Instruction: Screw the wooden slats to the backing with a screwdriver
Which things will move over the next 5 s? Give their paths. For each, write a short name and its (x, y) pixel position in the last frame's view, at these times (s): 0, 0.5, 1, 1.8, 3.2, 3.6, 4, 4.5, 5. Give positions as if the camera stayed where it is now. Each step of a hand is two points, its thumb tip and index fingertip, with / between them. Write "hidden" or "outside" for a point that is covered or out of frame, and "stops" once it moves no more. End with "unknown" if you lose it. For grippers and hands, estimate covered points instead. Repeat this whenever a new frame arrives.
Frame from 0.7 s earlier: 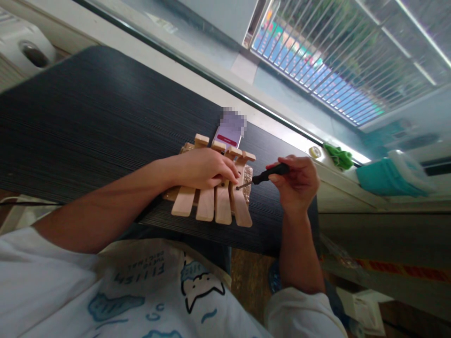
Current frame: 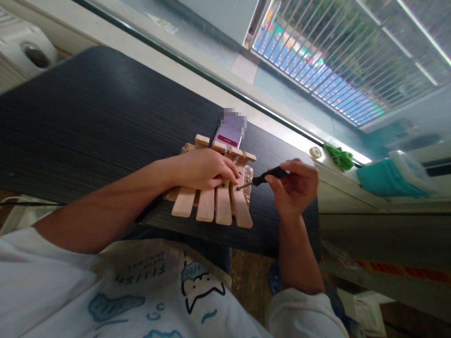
right hand: (264, 177)/(281, 166) (270, 185)/(275, 172) (269, 182)/(276, 165) (266, 179)/(278, 163) (272, 186)/(277, 175) (271, 184)/(278, 166) (268, 182)/(283, 167) (266, 177)/(282, 173) (273, 186)/(277, 170)

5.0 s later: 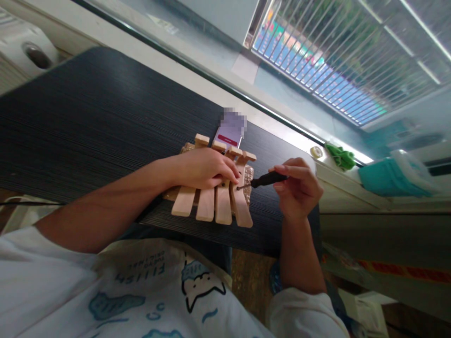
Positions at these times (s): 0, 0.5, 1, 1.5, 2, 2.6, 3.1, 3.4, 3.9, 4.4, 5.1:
right hand: (274, 185)/(278, 169) (269, 184)/(273, 166) (268, 185)/(272, 167) (266, 177)/(280, 162) (266, 176)/(279, 166) (272, 182)/(269, 167) (266, 187)/(269, 170) (263, 185)/(268, 168) (261, 184)/(270, 169) (256, 181)/(269, 166) (263, 194)/(266, 173)

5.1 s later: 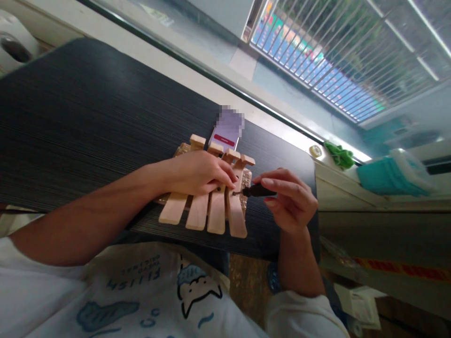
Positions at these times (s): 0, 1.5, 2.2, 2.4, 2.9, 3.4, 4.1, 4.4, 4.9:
black-handled screwdriver: (255, 191) (262, 183) (259, 187) stops
right hand: (261, 201)/(264, 181) (256, 188)/(277, 173) (264, 195)/(272, 177) (265, 198)/(271, 178) (265, 199)/(276, 180) (259, 195)/(274, 180) (256, 194)/(270, 176) (262, 196)/(266, 175) (261, 197)/(267, 178)

